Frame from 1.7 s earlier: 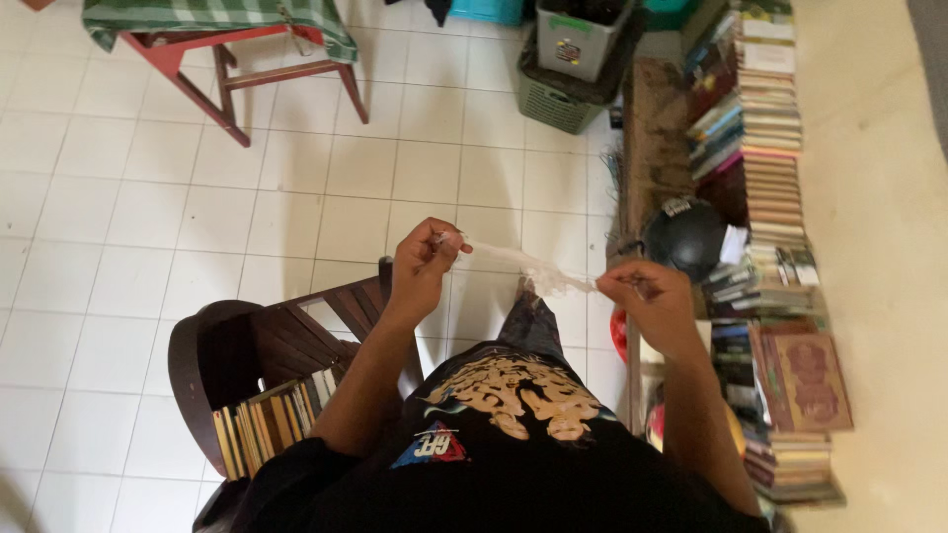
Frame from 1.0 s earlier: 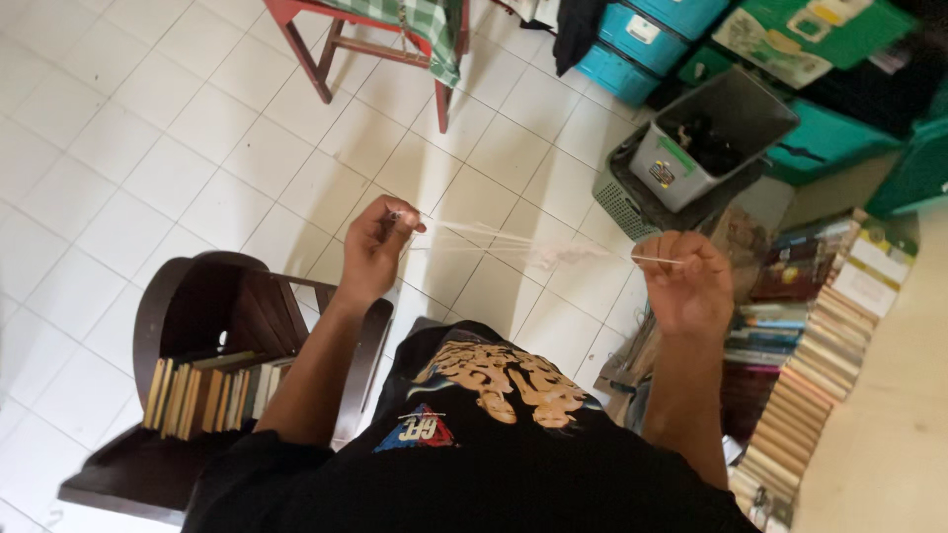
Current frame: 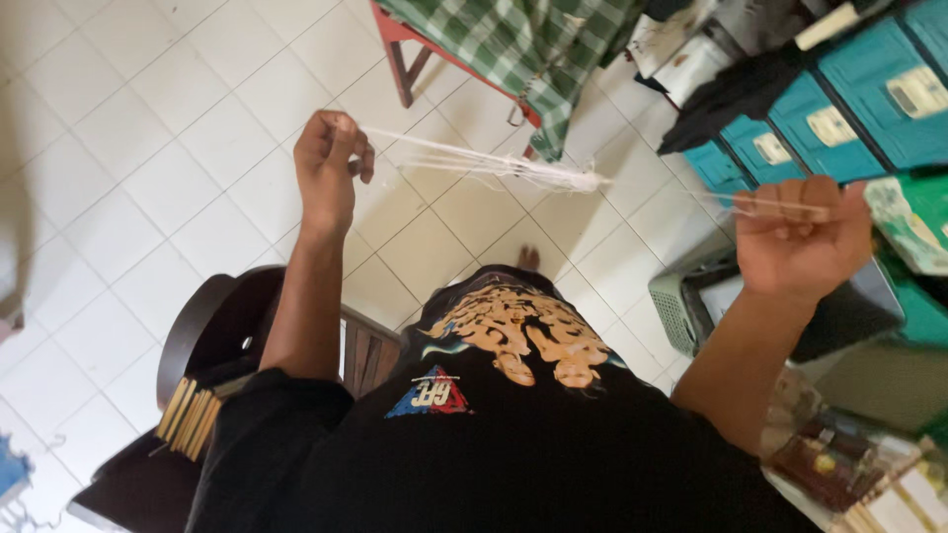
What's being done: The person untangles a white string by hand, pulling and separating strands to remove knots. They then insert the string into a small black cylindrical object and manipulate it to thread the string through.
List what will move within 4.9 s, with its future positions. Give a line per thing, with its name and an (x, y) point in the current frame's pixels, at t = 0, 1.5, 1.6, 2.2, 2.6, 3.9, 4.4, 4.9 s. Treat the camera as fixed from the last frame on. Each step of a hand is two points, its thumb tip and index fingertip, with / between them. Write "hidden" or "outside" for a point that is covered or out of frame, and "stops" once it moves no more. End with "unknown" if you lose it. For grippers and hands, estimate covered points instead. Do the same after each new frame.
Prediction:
tangled white string: (551, 176) (178, 13) (213, 36) (36, 11) outside (106, 521) outside (582, 519)
left hand: (345, 118)/(351, 133) outside (100, 21)/(96, 24) outside outside (188, 43)/(265, 113) (461, 294)/(449, 309) (618, 354)/(610, 363)
right hand: (850, 187)/(808, 235) outside/(212, 18) outside/(218, 30) outside outside outside outside outside

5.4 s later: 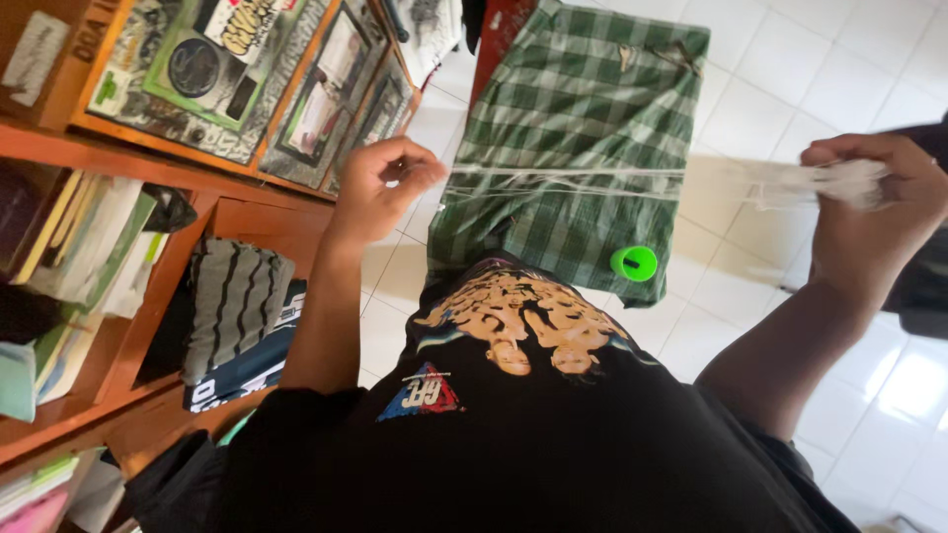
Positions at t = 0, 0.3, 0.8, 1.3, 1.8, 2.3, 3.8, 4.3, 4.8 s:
tangled white string: (785, 181) (840, 200) (773, 172) (728, 148) (611, 189) (679, 222) (905, 108) (710, 107) (723, 132)
left hand: (440, 173)/(436, 172) (449, 142)/(452, 146) (357, 107)/(350, 111) (246, 106)/(249, 111) (624, 89)/(634, 93) (532, 49)/(534, 57) (332, 64)/(332, 67) (628, 157)/(613, 98) (605, 121)/(596, 150)
right hand: (814, 170)/(821, 162) (887, 188)/(904, 179) outside (931, 136)/(947, 127) (634, 181)/(642, 126) (703, 186)/(690, 188) outside (727, 87)/(730, 78) (731, 69)/(756, 29)

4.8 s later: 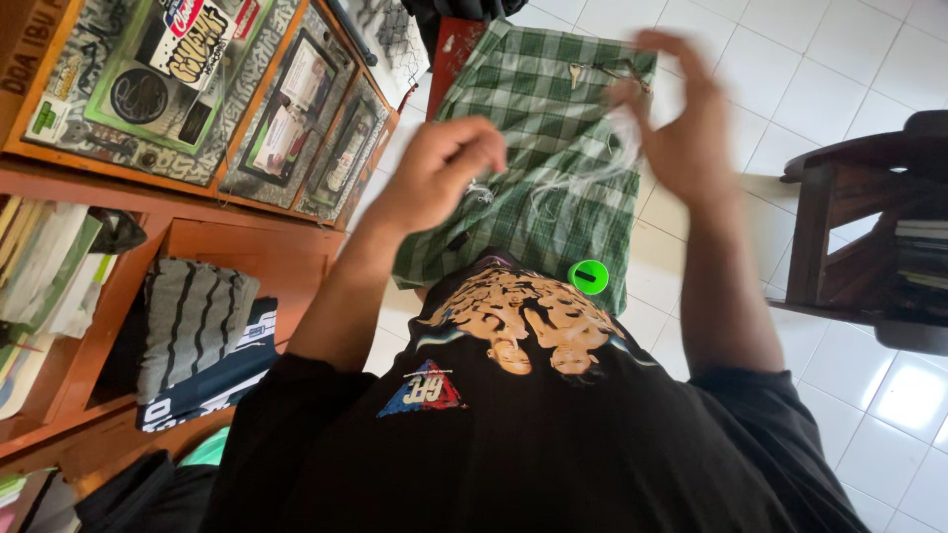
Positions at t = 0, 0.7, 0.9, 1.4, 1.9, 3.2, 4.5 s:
tangled white string: (610, 148) (557, 208) (551, 204) (536, 216) (565, 200) (604, 189) (584, 202)
left hand: (495, 140)/(497, 167) (509, 156)/(505, 178) (514, 161)/(503, 184) (484, 159)/(472, 190) (472, 167)/(457, 198) (465, 140)/(462, 179) (453, 175)/(433, 209)
right hand: (614, 88)/(631, 50) (559, 146)/(556, 115) (535, 163)/(551, 182) (653, 64)/(699, 123) (682, 56)/(711, 117) (489, 203)/(494, 142) (758, 86)/(754, 120)

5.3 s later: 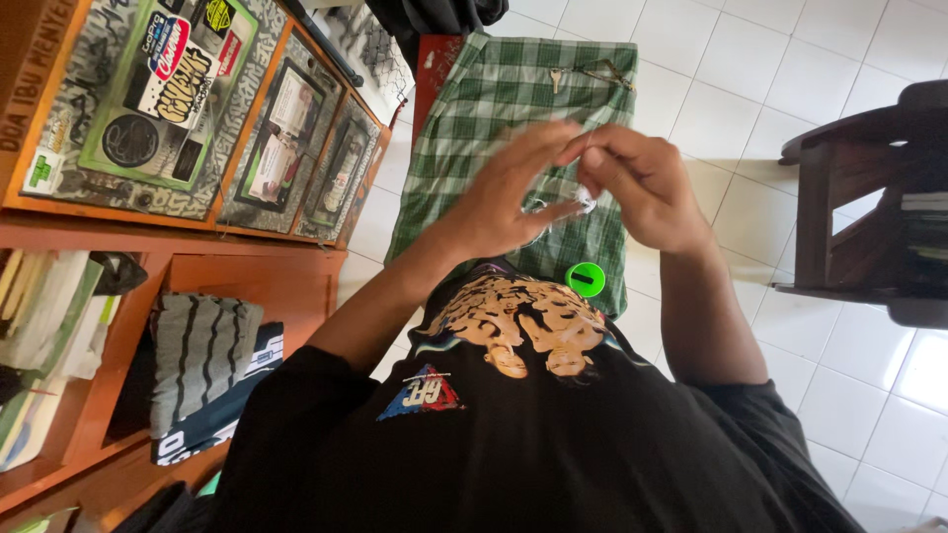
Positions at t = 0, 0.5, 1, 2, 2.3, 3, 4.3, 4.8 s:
tangled white string: (578, 200) (526, 210) (514, 204) (599, 285) (546, 288) (538, 308) (518, 273) (549, 270)
left hand: (578, 205)/(578, 149) (530, 194)/(527, 207) (550, 189)/(542, 204) (606, 281)/(588, 281) (558, 280)/(544, 281) (562, 323)/(565, 330) (536, 236)/(542, 235) (547, 260)/(574, 245)
right hand: (596, 154)/(572, 159) outside/(944, 195) (930, 435)/(901, 424) (656, 325)/(665, 379) (671, 348)/(662, 394) (563, 356)/(585, 303) unknown

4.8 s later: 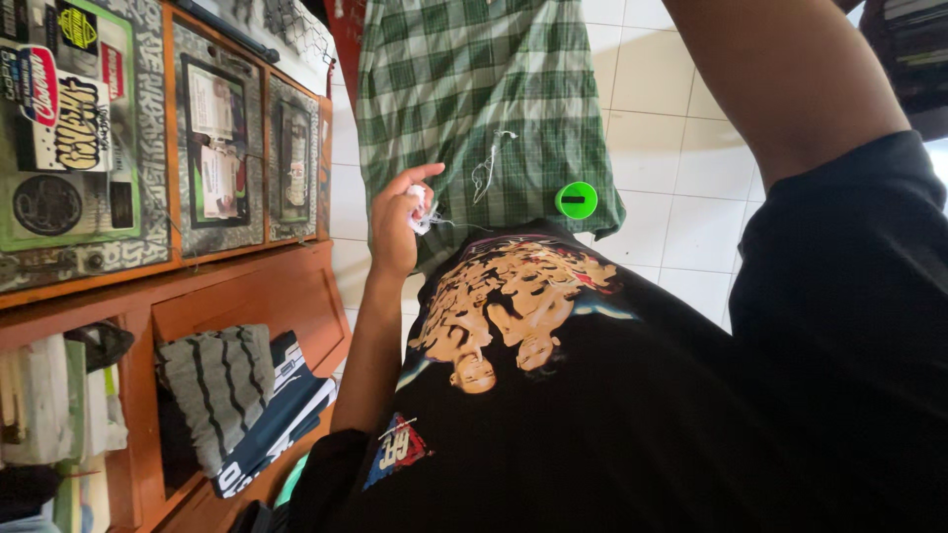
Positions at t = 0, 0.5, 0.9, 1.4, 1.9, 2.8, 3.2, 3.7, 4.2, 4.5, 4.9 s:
tangled white string: (421, 207) (445, 173) (467, 167) (480, 176) (469, 147) (429, 171) (449, 200) (434, 197) (436, 183) (440, 174) (450, 184)
left hand: (412, 198)/(439, 170) (455, 175)/(441, 135) (474, 169)/(464, 153) (455, 170)/(456, 169) (439, 173)/(441, 169) (413, 158)/(413, 145) (427, 215)/(440, 212) (413, 199)/(421, 202) (406, 171)/(411, 170) (422, 175)/(427, 168) (413, 165)/(420, 161)

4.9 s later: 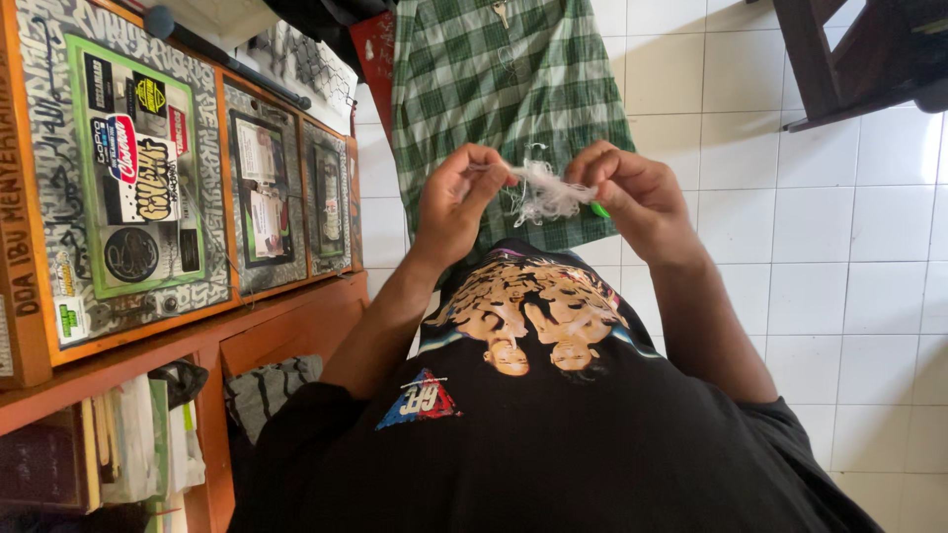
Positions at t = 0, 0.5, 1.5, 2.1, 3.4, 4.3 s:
tangled white string: (544, 191) (538, 190) (533, 191) (550, 186) (548, 189) (523, 203)
left hand: (503, 175)/(506, 172) (513, 179)/(502, 165) (510, 193)/(489, 180) (516, 186)/(507, 191) (531, 191)/(535, 191) (508, 178)/(511, 181)
right hand: (597, 189)/(592, 197) (571, 206)/(572, 203) (548, 206)/(556, 197) (608, 190)/(600, 199) (557, 206)/(555, 188) (561, 234)/(558, 231)

